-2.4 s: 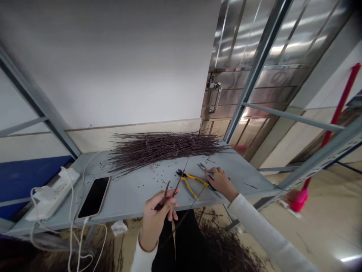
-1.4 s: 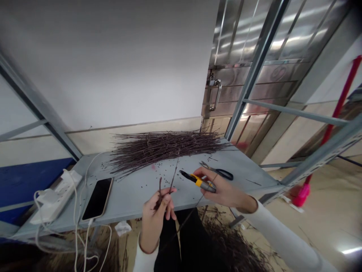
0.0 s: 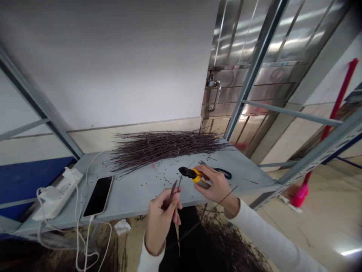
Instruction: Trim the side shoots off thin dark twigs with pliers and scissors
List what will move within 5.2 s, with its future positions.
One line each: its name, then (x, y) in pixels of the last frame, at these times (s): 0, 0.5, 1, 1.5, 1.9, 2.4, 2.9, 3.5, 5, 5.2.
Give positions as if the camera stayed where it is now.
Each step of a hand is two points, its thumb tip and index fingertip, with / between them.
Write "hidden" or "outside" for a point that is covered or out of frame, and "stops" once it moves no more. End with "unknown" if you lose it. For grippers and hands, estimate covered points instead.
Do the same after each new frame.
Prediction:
yellow-handled pliers: (194, 176) (191, 176) (208, 170) (186, 175) (184, 178) stops
dark-handled scissors: (217, 171) (217, 171) (217, 171) (217, 171) (217, 171) (217, 171) (217, 171) (214, 170) hidden (194, 191)
small bunch of thin dark twigs: (174, 202) (174, 203) (164, 199) (164, 194) (163, 188) (159, 193) (155, 188) (163, 185) stops
left hand: (180, 192)/(182, 191) (180, 190)/(183, 189) (169, 189)/(173, 185) (170, 184)/(172, 181) (169, 175)/(171, 173) (166, 179)/(166, 174) (160, 195)/(158, 175) (173, 183)/(167, 183) (168, 182)/(168, 181) (169, 184)/(170, 183)
right hand: (197, 181)/(192, 171) (190, 182)/(188, 176) (203, 175)/(200, 174) (186, 180)/(186, 173) (185, 180)/(178, 181) (167, 198)/(168, 201) (163, 184)/(163, 187) (204, 172)/(201, 170) unknown

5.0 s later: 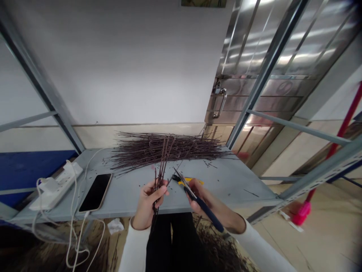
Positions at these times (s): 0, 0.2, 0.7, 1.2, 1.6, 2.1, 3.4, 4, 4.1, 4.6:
dark-handled scissors: hidden (194, 197) (194, 197) (196, 199) (199, 199) (204, 195) (221, 184) stops
small bunch of thin dark twigs: (159, 187) (161, 187) (162, 187) (164, 187) (163, 186) (175, 201) (151, 187) (157, 189) (155, 190) (152, 190)
left hand: (167, 185)/(167, 184) (168, 186)/(169, 186) (169, 188)/(170, 187) (172, 189)/(171, 188) (170, 188)/(171, 184) (165, 200)/(180, 188) (162, 185)/(163, 182) (170, 190)/(171, 189) (168, 191)/(169, 189) (165, 189)/(166, 187)

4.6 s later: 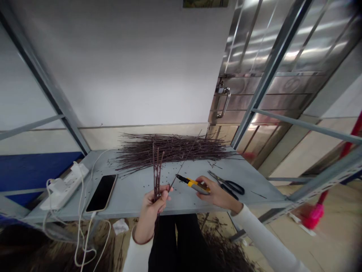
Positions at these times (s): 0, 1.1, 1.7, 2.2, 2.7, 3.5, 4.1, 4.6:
yellow-handled pliers: (191, 183) (190, 179) (198, 189) (319, 215) (223, 177) (187, 181) stops
small bunch of thin dark twigs: (157, 190) (168, 189) (161, 186) (158, 188) (160, 189) (163, 174) (179, 156) (181, 133)
left hand: (170, 190)/(171, 188) (180, 185)/(177, 186) (176, 187)/(175, 188) (171, 185)/(171, 183) (173, 186)/(172, 184) (178, 166)/(178, 165) (155, 184)/(162, 181) (161, 195)/(168, 192)
right hand: (197, 193)/(196, 185) (191, 184)/(196, 175) (197, 198)/(193, 193) (354, 228)/(300, 189) (211, 176)/(210, 170) (165, 200)/(160, 202) (176, 153)/(173, 160) (179, 137)/(174, 140)

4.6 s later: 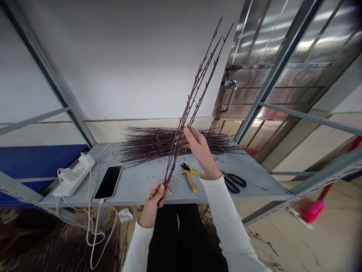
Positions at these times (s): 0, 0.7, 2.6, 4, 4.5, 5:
dark-handled scissors: (230, 179) (230, 179) (230, 179) (233, 168) (215, 140) (251, 142)
small bunch of thin dark twigs: (186, 125) (178, 148) (174, 183) (191, 184) (187, 182) (191, 181)
left hand: (166, 184)/(172, 182) (159, 193)/(162, 193) (157, 189)/(156, 184) (176, 168)/(178, 169) (175, 174)/(176, 174) (173, 158)/(172, 157)
right hand: (184, 129)/(179, 132) (178, 164)/(183, 159) (163, 200)/(161, 198) (235, 173)/(236, 170) (216, 141)/(211, 148) (257, 138)/(237, 148)

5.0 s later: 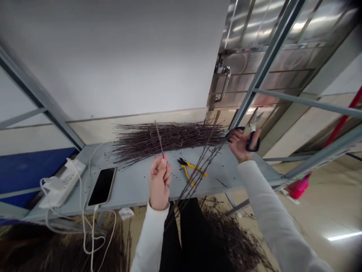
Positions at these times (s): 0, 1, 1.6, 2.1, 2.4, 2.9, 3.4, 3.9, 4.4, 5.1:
dark-handled scissors: (249, 133) (184, 145) (186, 166) (189, 168) (191, 168) (211, 161) (236, 185) (196, 183) (186, 178) (186, 182)
small bunch of thin dark twigs: (189, 181) (177, 178) (204, 209) (213, 206) (212, 205) (210, 206) (180, 180) (182, 191) (173, 181) (176, 179)
left hand: (168, 159)/(167, 157) (170, 153)/(171, 152) (165, 174)/(167, 173) (172, 176)/(173, 176) (171, 177)/(173, 177) (163, 177)/(165, 177) (155, 171)/(155, 171) (150, 174)/(151, 174) (171, 180)/(170, 177) (168, 181)/(168, 183)
right hand: (254, 128)/(234, 139) (180, 139)/(178, 152) (186, 166)/(187, 183) (187, 166)/(192, 187) (183, 172)/(193, 185) (205, 159)/(212, 173) (236, 180)/(226, 187) (187, 185)/(187, 186) (172, 184)/(179, 183) (170, 182)/(179, 180)

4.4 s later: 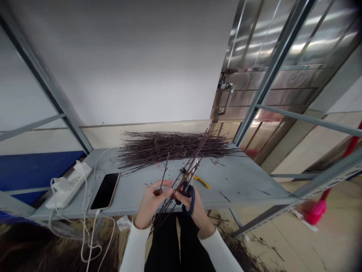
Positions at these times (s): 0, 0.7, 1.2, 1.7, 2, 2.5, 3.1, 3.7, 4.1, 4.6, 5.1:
dark-handled scissors: (188, 186) (189, 190) (204, 187) (227, 173) (212, 164) (197, 162) (203, 157) (200, 144) (194, 130) (210, 129) (189, 167)
small bunch of thin dark twigs: (175, 189) (178, 187) (177, 198) (179, 191) (184, 197) (184, 197) (185, 199) (180, 197) (174, 183) (163, 176) (168, 180)
left hand: (173, 188)/(172, 184) (170, 188)/(170, 191) (168, 191)/(167, 197) (169, 191)/(168, 198) (170, 195)/(170, 204) (171, 195)/(170, 206) (170, 197)/(169, 207) (170, 189)/(168, 199) (169, 177)/(166, 182) (158, 167)/(155, 174) (164, 169)/(161, 171)
right hand: (174, 191)/(181, 192) (173, 190)/(181, 188) (202, 188)/(194, 194) (228, 167)/(218, 178) (209, 162)/(207, 170) (192, 165)/(193, 165) (195, 162)/(203, 154) (198, 149)/(203, 142) (194, 136)/(197, 129) (202, 134)/(211, 130) (180, 164)/(176, 168)

